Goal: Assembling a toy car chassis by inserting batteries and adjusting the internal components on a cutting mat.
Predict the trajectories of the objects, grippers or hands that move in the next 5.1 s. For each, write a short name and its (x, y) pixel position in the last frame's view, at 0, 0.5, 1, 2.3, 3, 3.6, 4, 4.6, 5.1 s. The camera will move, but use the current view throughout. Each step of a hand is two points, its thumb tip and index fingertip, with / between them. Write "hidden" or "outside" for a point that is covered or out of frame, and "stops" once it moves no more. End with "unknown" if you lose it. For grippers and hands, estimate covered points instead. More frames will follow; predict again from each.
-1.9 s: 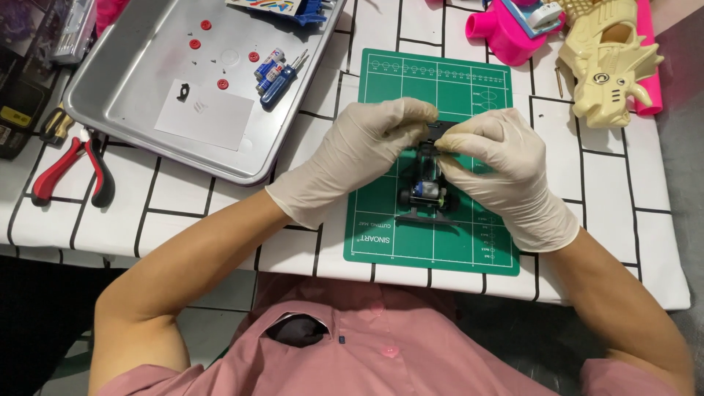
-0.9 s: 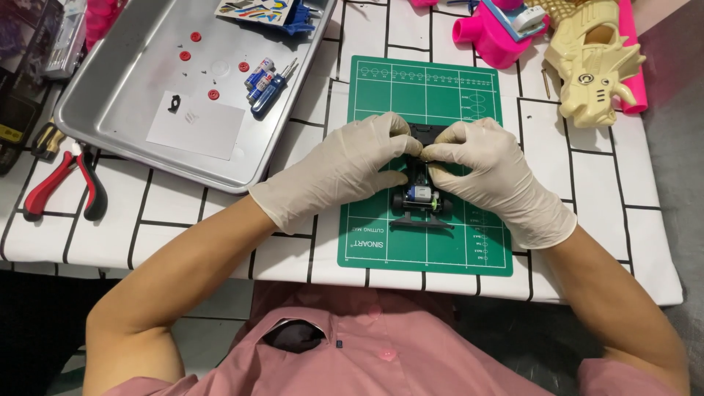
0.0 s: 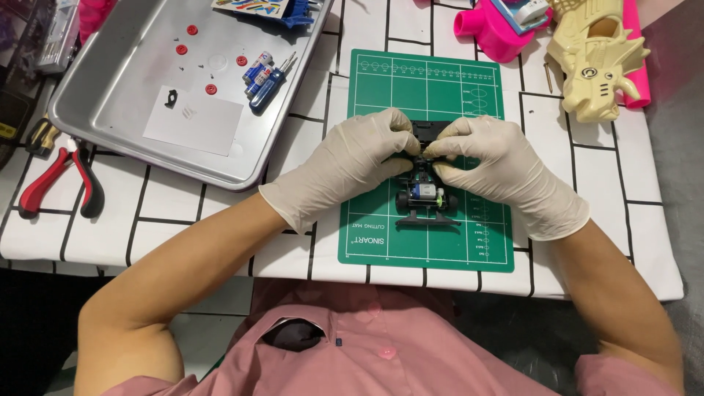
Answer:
right hand: (435, 162)/(427, 151) (439, 163)/(432, 151) (441, 162)/(434, 154) (442, 156)/(433, 149) (446, 162)/(433, 153) (445, 166)/(436, 154) (446, 169)/(438, 162) (446, 169)/(439, 159) (445, 167)/(435, 151)

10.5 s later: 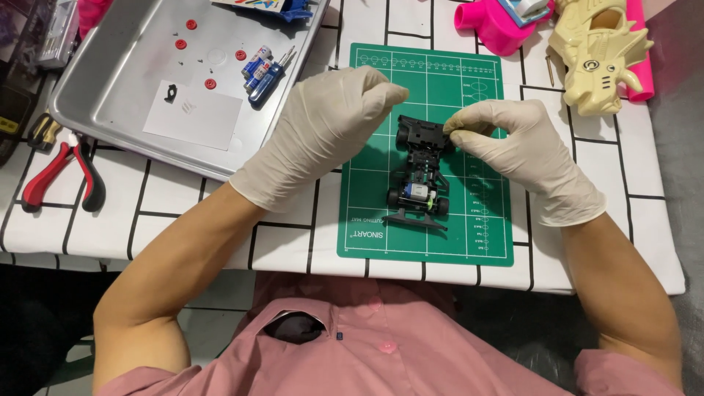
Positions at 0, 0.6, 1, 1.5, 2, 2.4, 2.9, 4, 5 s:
blue and white AA battery: (259, 73) (259, 73) (259, 73) (259, 73) (259, 73) (259, 73) hidden (269, 61) (415, 143)
blue and white AA battery: (256, 62) (256, 62) (256, 62) (256, 62) (256, 62) (256, 62) (264, 54) hidden (403, 121)
small black plastic battery clip: (449, 139) (436, 157) (420, 161) (413, 160) (415, 163) (454, 167) (466, 174) (471, 179) (471, 179)
left hand: (388, 102)/(393, 85) (341, 42)/(331, 56) (405, 183)/(414, 134) (404, 176)/(417, 141) (404, 176)/(416, 139) (363, 88)/(362, 76) (254, 66)/(250, 68) (264, 74)/(271, 62) (424, 130)/(424, 117)
right hand: (453, 135)/(447, 127) (437, 164)/(434, 148) (421, 165)/(424, 149) (415, 161)/(416, 152) (418, 165)/(417, 162) (454, 176)/(445, 163) (471, 182)/(464, 175) (462, 164)/(455, 150) (414, 181)/(423, 138)

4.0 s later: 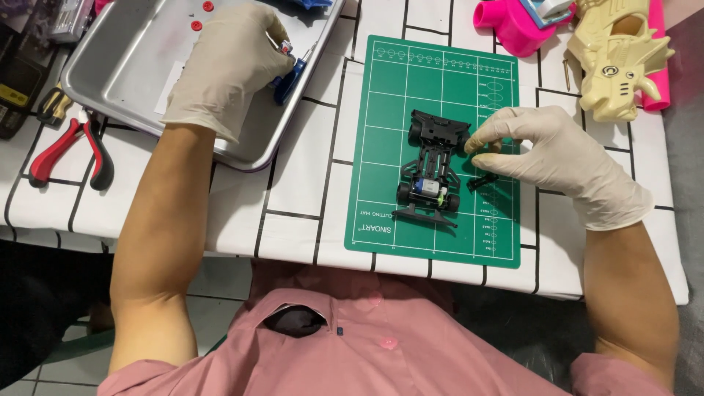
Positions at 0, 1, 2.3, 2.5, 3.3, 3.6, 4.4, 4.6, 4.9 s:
blue and white AA battery: (286, 49) (434, 139) (446, 166) (444, 167) (441, 159) stops
blue and white AA battery: hidden (423, 116) hidden hidden (422, 147) (409, 168) stops
left hand: (280, 62)/(288, 50) (443, 127)/(444, 114) (411, 127)/(437, 114) (427, 155)/(438, 108) (416, 166)/(433, 145) (425, 197)/(433, 178) (419, 201)/(431, 179) (420, 201)/(428, 181) (422, 200)/(423, 160)
right hand: (476, 164)/(469, 150) (428, 178)/(442, 135) (449, 183)/(447, 160) (444, 187)/(443, 165) (447, 167)/(440, 155) (447, 172)/(441, 157) stops

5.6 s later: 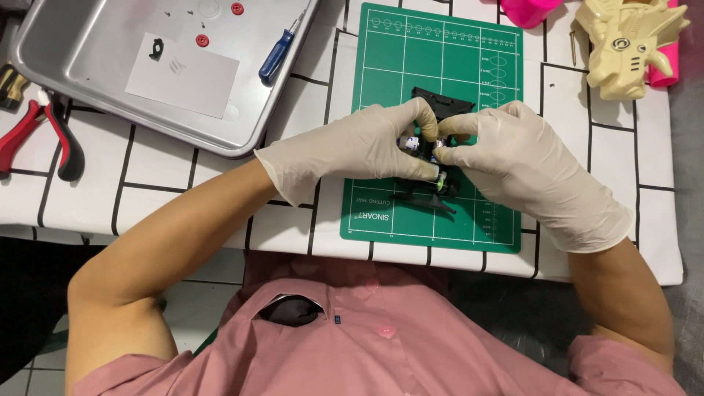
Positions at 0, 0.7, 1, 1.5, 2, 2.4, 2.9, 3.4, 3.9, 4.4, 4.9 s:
blue and white AA battery: (410, 143) (438, 109) (439, 133) (435, 145) stops
left hand: (435, 173)/(426, 142) (439, 125)/(450, 93) (435, 143)/(447, 137) (435, 149)/(451, 132) (426, 174)/(427, 126) (412, 192)/(413, 154) (407, 203)/(418, 144) (414, 205)/(419, 142) (410, 196)/(414, 143) stops
right hand: (469, 143)/(436, 152) (486, 127)/(458, 130) (457, 141)/(451, 116) (448, 159)/(444, 128) (435, 155)/(439, 139) (431, 157)/(426, 145) (432, 161)/(432, 159) (440, 157)/(433, 161) (430, 152)/(433, 154) (444, 145)/(438, 163) (461, 154)/(430, 154)

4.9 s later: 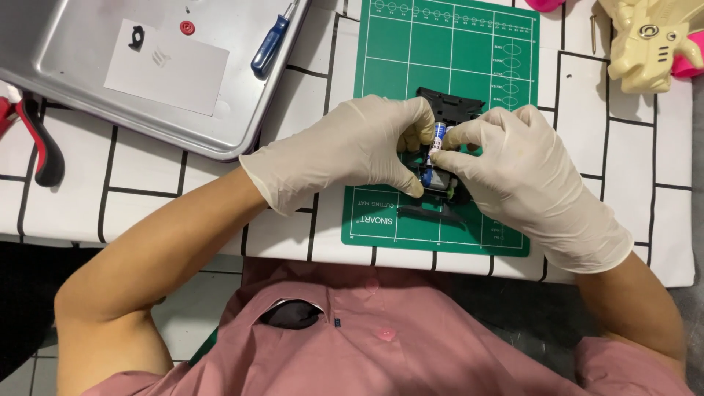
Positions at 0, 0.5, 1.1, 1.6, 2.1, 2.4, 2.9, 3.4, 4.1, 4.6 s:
black toy car chassis: (442, 152) (444, 156) (453, 155) (461, 141) (467, 133) (453, 97) (454, 83) (451, 95) (453, 99) (456, 100)
blue and white AA battery: (450, 139) (450, 139) (461, 148) (471, 135) (472, 128) (460, 89) (462, 75) (459, 88) (462, 94) (464, 96)
blue and white AA battery: (437, 142) (438, 142) (448, 144) (456, 133) (458, 125) (442, 88) (444, 75) (441, 87) (444, 93) (446, 95)
left hand: (416, 199)/(420, 145) (448, 151)/(424, 63) (457, 165)/(446, 81) (470, 155)/(464, 81) (479, 154)/(476, 90) (475, 117)/(466, 78) (464, 128)/(463, 75) (421, 152)/(438, 92) (420, 156)/(442, 92) (421, 160)/(444, 93)
right hand: (469, 153)/(436, 152) (473, 134)/(477, 83) (463, 156)/(483, 99) (469, 142)/(505, 79) (480, 138)/(507, 62) (482, 137)/(487, 63) (466, 141)/(467, 118) (462, 153)/(459, 140) (454, 158)/(457, 145) (453, 159)/(456, 149)

